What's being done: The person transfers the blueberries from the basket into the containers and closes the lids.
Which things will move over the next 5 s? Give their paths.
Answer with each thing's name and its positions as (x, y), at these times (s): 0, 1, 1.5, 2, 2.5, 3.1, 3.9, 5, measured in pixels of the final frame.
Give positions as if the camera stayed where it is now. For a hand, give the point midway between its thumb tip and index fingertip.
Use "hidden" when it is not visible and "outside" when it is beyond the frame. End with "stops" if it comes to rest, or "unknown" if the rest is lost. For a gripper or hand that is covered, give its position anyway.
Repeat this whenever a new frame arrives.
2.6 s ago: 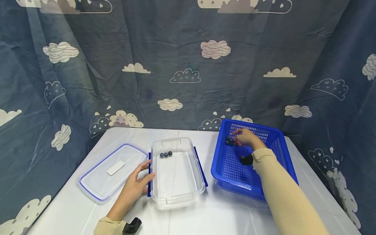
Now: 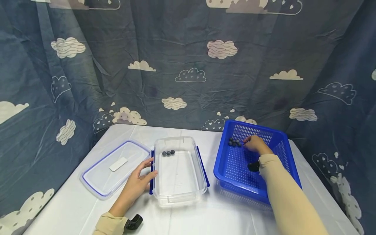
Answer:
dark blueberry: (244, 143) (243, 137) (241, 135) (234, 132) (224, 129) (206, 131) (172, 152) (163, 162)
right hand: (250, 145) (248, 138) (244, 134) (238, 131) (229, 129) (211, 131) (177, 149) (169, 159)

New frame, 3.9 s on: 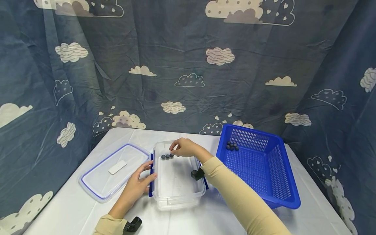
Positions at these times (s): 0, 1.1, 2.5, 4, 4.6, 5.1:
dark blueberry: (172, 154) (162, 165) stops
right hand: (177, 152) (168, 162) (221, 131) (243, 148) stops

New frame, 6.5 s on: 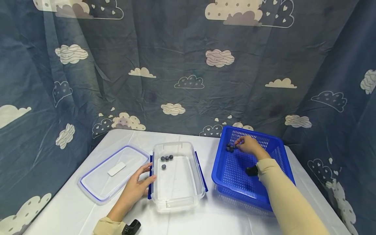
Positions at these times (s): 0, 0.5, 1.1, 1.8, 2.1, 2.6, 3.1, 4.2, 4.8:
dark blueberry: (236, 146) (232, 142) (225, 138) (204, 138) (194, 141) (178, 151) (173, 160) (169, 161) (169, 161)
right hand: (241, 145) (238, 141) (231, 137) (210, 136) (199, 139) (184, 150) (181, 158) (187, 144) (202, 137)

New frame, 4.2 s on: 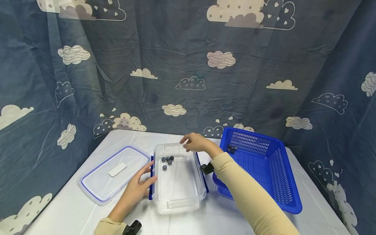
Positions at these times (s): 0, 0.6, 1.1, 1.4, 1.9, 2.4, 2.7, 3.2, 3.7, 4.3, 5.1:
dark blueberry: (233, 151) (233, 151) (233, 151) (233, 151) (233, 151) (233, 151) (232, 151) (232, 151) (231, 147) (228, 141) (224, 138)
right hand: (188, 145) (203, 138) (220, 135) (231, 137) (238, 148) (238, 151) (238, 151) (238, 152) (237, 148) (232, 142) (228, 138)

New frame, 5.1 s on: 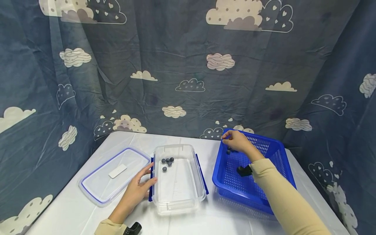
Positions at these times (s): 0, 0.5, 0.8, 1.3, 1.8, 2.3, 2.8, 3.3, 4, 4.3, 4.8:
dark blueberry: (223, 140) (215, 138) (209, 139) (198, 144) (185, 153) (176, 162) (174, 165) (169, 175) stops
right hand: (227, 140) (220, 139) (213, 140) (202, 145) (190, 153) (181, 163) (180, 165) (182, 157) (196, 143) (203, 141) (214, 138)

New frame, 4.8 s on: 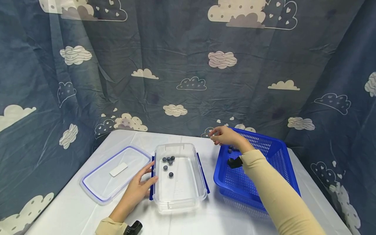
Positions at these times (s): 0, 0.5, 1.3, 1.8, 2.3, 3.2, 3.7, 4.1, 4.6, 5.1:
dark blueberry: (230, 151) (230, 151) (230, 151) (230, 151) (229, 151) (229, 149) (230, 147) (231, 146) (228, 141) (215, 135)
right hand: (215, 137) (226, 136) (239, 142) (235, 150) (234, 150) (234, 149) (235, 148) (237, 147) (233, 141) (220, 135)

